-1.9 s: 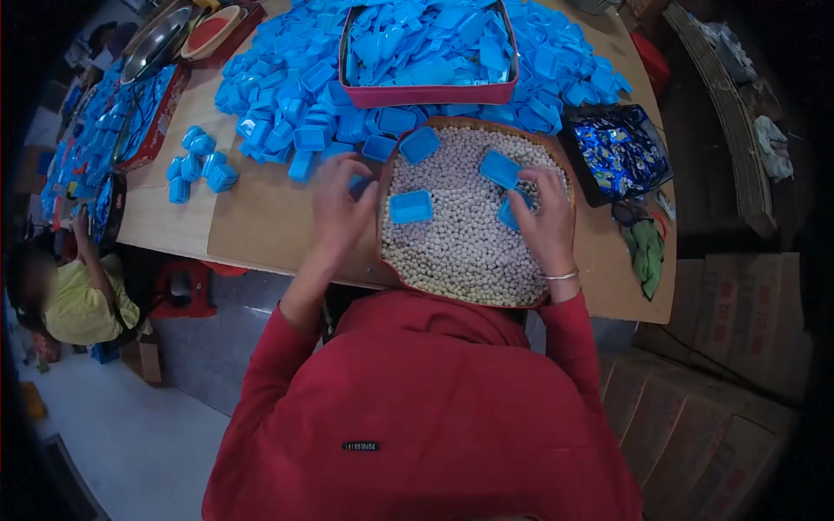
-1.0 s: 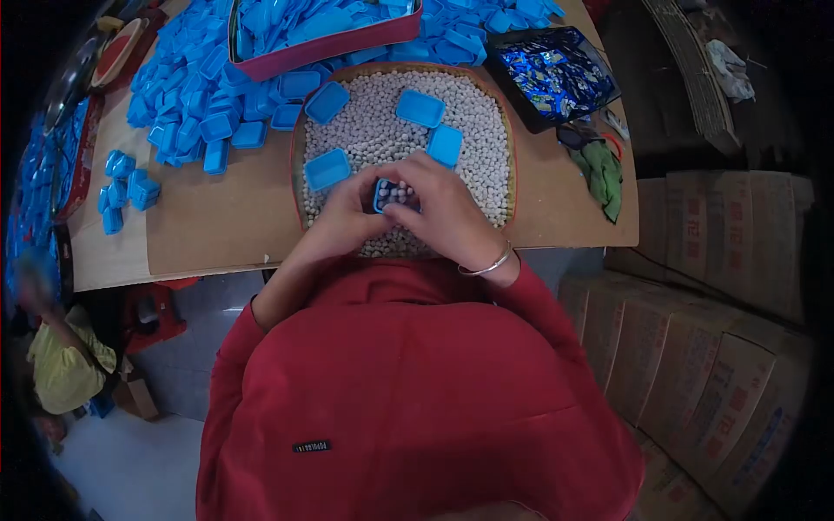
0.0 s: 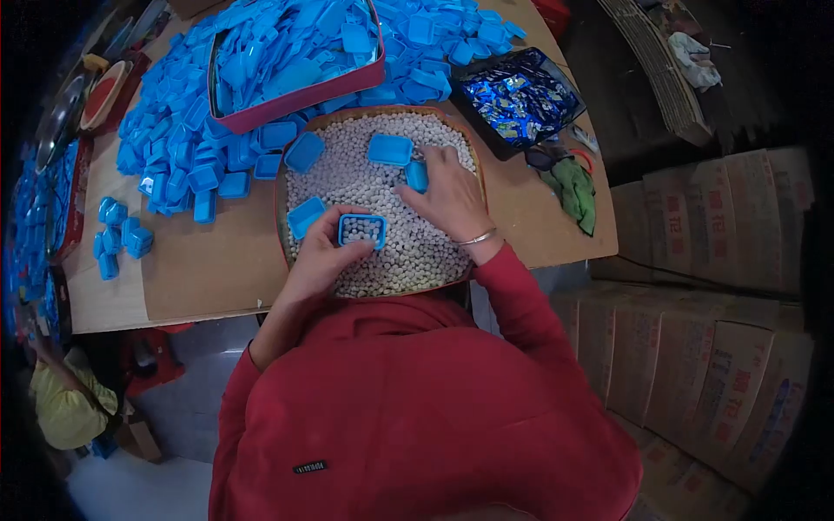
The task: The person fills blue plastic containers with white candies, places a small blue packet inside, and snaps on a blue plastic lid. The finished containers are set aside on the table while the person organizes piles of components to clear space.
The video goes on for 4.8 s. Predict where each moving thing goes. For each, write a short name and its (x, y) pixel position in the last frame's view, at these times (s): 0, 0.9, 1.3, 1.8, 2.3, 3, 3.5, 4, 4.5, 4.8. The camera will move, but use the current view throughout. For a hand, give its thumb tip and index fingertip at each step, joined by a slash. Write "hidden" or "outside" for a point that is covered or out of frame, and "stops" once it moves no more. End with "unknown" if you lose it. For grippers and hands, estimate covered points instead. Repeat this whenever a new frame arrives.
blue plastic container: (361, 232) (365, 231) (370, 242) (363, 243) (367, 244) (356, 217) (343, 225) (354, 229) (345, 232) (348, 223)
shallow blue plastic insert: (417, 175) (387, 226) (374, 238) (364, 239) (368, 242) (354, 214) (339, 221) (351, 226) (345, 229) (349, 220)
small blue foil packet: hidden hidden hidden hidden (524, 75) (388, 202) (363, 216) (352, 227) hidden hidden
small blue foil packet: hidden hidden hidden hidden hidden (428, 169) (423, 168) (367, 223) (344, 229) (348, 221)
blue plastic lid with tabs: hidden hidden hidden hidden hidden hidden hidden hidden (332, 19) (390, 126)
left hand: (369, 243)/(365, 214) (371, 253)/(369, 211) (373, 260)/(369, 215) (362, 240)/(366, 225) (365, 241)/(369, 224) (362, 229)/(352, 198) (345, 223)/(346, 196) (336, 216)/(354, 198) (359, 230)/(351, 214) (355, 233)/(350, 200)
right hand: (409, 186)/(429, 162) (403, 236)/(390, 205) (393, 251)/(372, 226) (516, 103)/(523, 105) (519, 78)/(527, 86) (396, 210)/(402, 215) (430, 183)/(439, 176) (380, 215)/(385, 203) (336, 36)/(346, 25) (404, 124)/(404, 112)

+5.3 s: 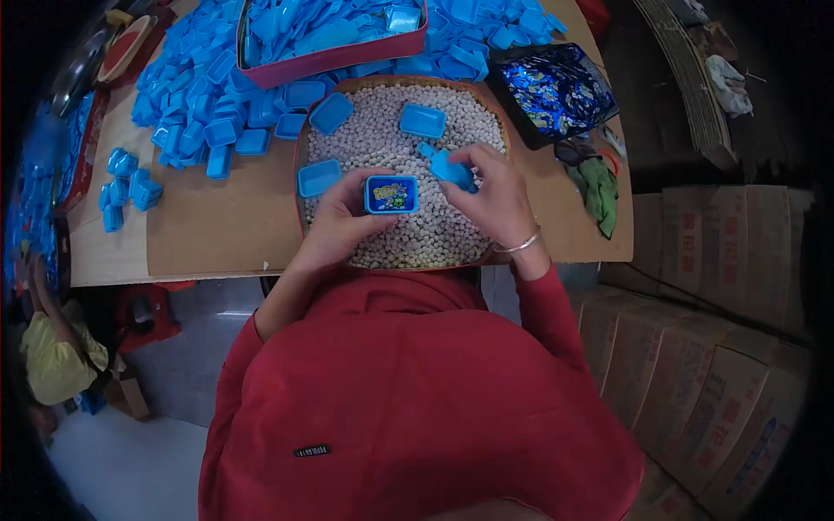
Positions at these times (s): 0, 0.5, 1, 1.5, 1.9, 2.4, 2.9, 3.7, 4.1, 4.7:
blue plastic container: (391, 195) (390, 207) (390, 201) (387, 188) (390, 189) (386, 187) (374, 208) (370, 242) (335, 238) (193, 210)
blue plastic lid with tabs: (448, 168) (387, 202) (391, 197) (389, 201) (393, 194) (387, 196) (373, 216) (372, 244) (337, 242) hidden
left hand: (396, 219)/(393, 173) (397, 227)/(395, 180) (378, 214)/(386, 175) (375, 210)/(385, 177) (407, 199)/(397, 167) (372, 206)/(364, 168) (382, 234)/(380, 190) (381, 241)/(370, 220) (351, 244)/(343, 217) (221, 166)/(208, 166)
right hand: (446, 185)/(452, 165) (408, 226)/(395, 201) (409, 201)/(406, 176) (394, 205)/(398, 172) (393, 217)/(402, 175) (399, 202)/(401, 168) (390, 225)/(383, 208) (388, 233)/(392, 231) (362, 240)/(364, 228) (385, 221)/(388, 194)

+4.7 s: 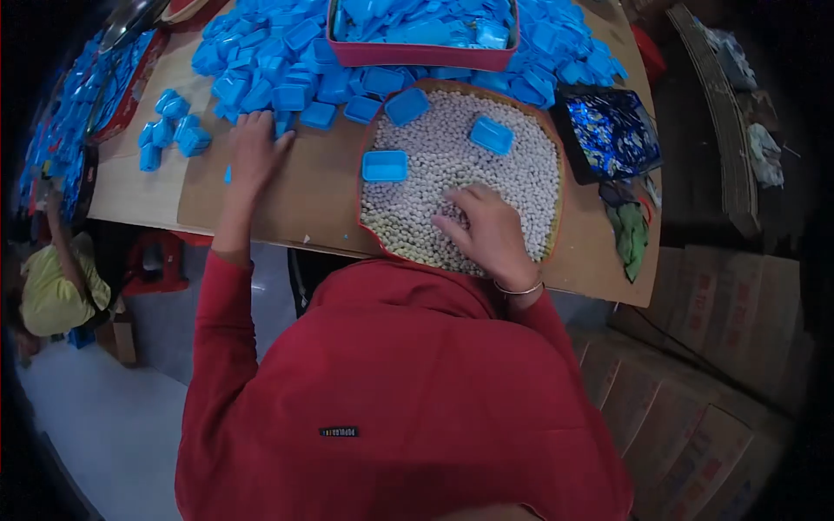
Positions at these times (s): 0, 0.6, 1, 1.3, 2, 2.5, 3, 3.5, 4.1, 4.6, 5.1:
blue plastic container: (281, 125) (283, 134) (450, 216) (453, 208) (441, 218) (449, 200) (446, 202) (439, 211) (442, 208) (450, 205) (445, 194)
shallow blue plastic insert: (491, 134) (491, 134) (491, 134) (491, 134) (491, 134) (492, 149) (468, 203) (442, 209) (442, 206) (451, 203) (445, 190)
small blue foil packet: hidden hidden hidden hidden hidden hidden hidden hidden hidden (528, 191) (455, 197)
left hand: (283, 130)/(269, 127) (282, 141)/(271, 123) (449, 237)/(461, 196) (448, 232)/(458, 191) (449, 206)/(456, 203) (453, 223)/(459, 181) (453, 225)/(458, 190) (446, 236)/(457, 187) (439, 210)/(459, 191) (457, 201)/(465, 186) (450, 189)/(456, 176)
right hand: (443, 221)/(451, 196) (466, 241)/(465, 229) (461, 227)/(460, 205) (504, 222)/(504, 214) (472, 229)/(474, 216) (495, 171)/(491, 139) (477, 226)/(476, 185) (458, 236)/(463, 190) (595, 136)/(594, 132) (534, 189)/(535, 186) (523, 187)/(528, 179)

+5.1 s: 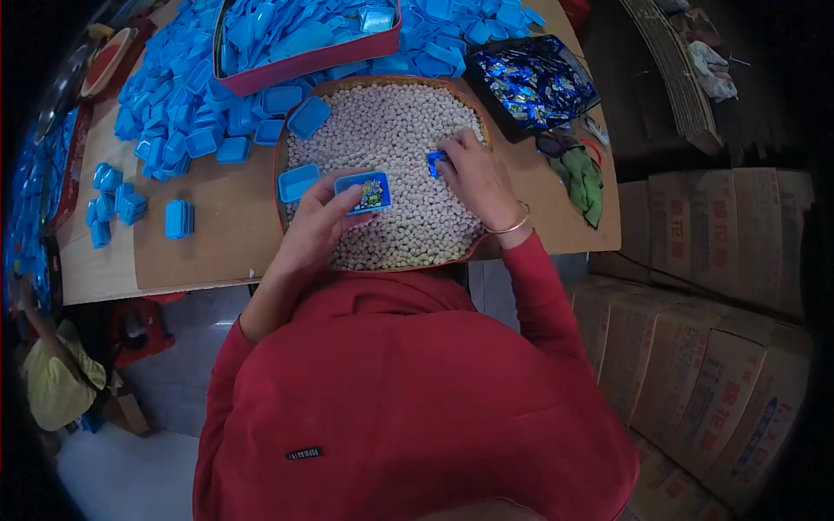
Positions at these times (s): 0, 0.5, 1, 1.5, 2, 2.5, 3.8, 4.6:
blue plastic container: (362, 194) (362, 200) (355, 200) (356, 201) (372, 201) (369, 193) (366, 211) (372, 197)
small blue foil packet: (437, 163) (361, 200) (355, 195) (359, 202) (372, 202) (369, 194) hidden hidden
blue plastic lid with tabs: hidden hidden (300, 42) (398, 150) (401, 153) (401, 153) (364, 207) (375, 211)
left hand: (359, 190)/(367, 173) (331, 176)/(363, 174) (365, 196)/(362, 182) (362, 194)/(368, 179) (378, 223)/(376, 180) (376, 215)/(370, 176) (376, 230)/(374, 187) (374, 225)/(377, 181)
right hand: (443, 163)/(447, 153) (360, 183)/(366, 167) (312, 41)/(297, 25) (414, 156)/(416, 140) (413, 172)/(412, 149) (410, 174)/(410, 159) (392, 226)/(376, 207) (386, 204)/(382, 175)

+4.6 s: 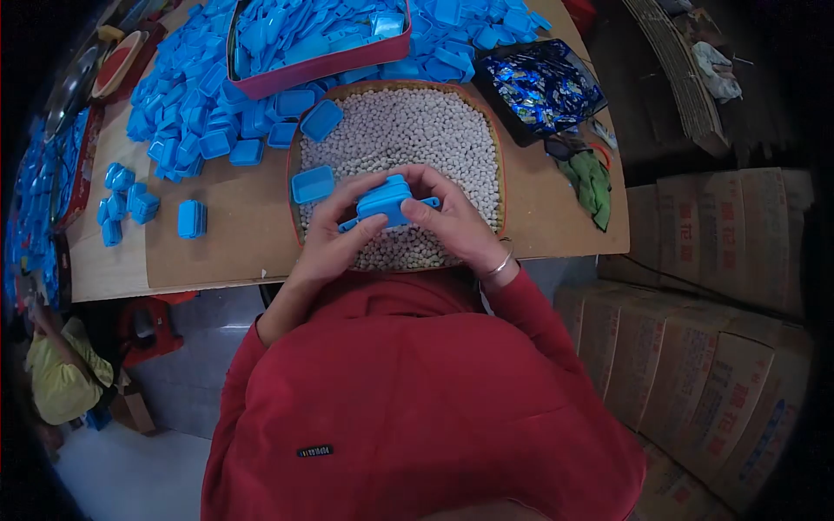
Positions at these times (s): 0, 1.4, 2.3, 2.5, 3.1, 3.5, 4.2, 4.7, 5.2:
blue plastic container: (384, 198) (369, 195) (340, 215) (345, 240) (349, 233) (243, 230) (236, 246) stops
blue plastic lid with tabs: (387, 211) (370, 207) (345, 222) (346, 242) (354, 234) hidden hidden hidden hidden
shallow blue plastic insert: (313, 185) (313, 185) (313, 185) (313, 185) (313, 185) (308, 188) (422, 164) (413, 166) (412, 163)
blue plastic container: hidden hidden hidden hidden hidden hidden hidden (215, 149) (291, 176)
left hand: (387, 225)/(389, 182) (363, 213)/(350, 168) (361, 233)/(350, 161) (354, 253)/(360, 185) (362, 239)/(365, 194) (242, 211)/(239, 210) (266, 172)/(259, 141) (222, 157)/(204, 152) (303, 200)/(268, 178)
right hand: (399, 205)/(394, 177) (384, 225)/(400, 178) (382, 229)/(385, 219) (377, 238)/(383, 232) (377, 234)/(385, 232) (331, 207)/(329, 191) (431, 190)/(436, 186) (432, 189)/(435, 181) (353, 197)/(358, 169)

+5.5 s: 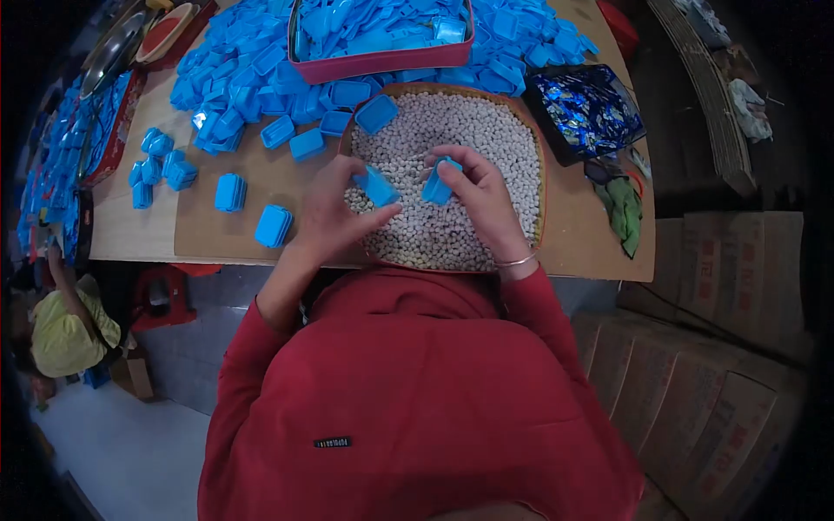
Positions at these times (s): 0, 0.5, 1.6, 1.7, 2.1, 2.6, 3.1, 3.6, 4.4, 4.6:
shallow blue plastic insert: (442, 181) (472, 169) (472, 169) (472, 169) (472, 170) (460, 204) (427, 216) (437, 213) (451, 219) (455, 225)
blue plastic container: (378, 188) (396, 201) (429, 221) (430, 222) (433, 217) (433, 206) (422, 217) (445, 220) (433, 218) (434, 223)
left hand: (391, 209)/(367, 172) (394, 201)/(403, 183) (407, 217)/(425, 197) (413, 215)/(428, 200) (431, 213)/(427, 203) (428, 231)/(432, 192) (430, 235)/(432, 200) (439, 227)/(445, 199) (443, 245)/(450, 200) (442, 248)/(452, 208)
right hand: (439, 169)/(433, 154) (482, 227)/(496, 195) (497, 224)/(498, 207) (491, 227)/(492, 214) (478, 187)/(490, 177) (469, 221)/(465, 182) (449, 237)/(442, 206) (463, 228)/(476, 212) (466, 242)/(462, 195) (470, 247)/(463, 206)

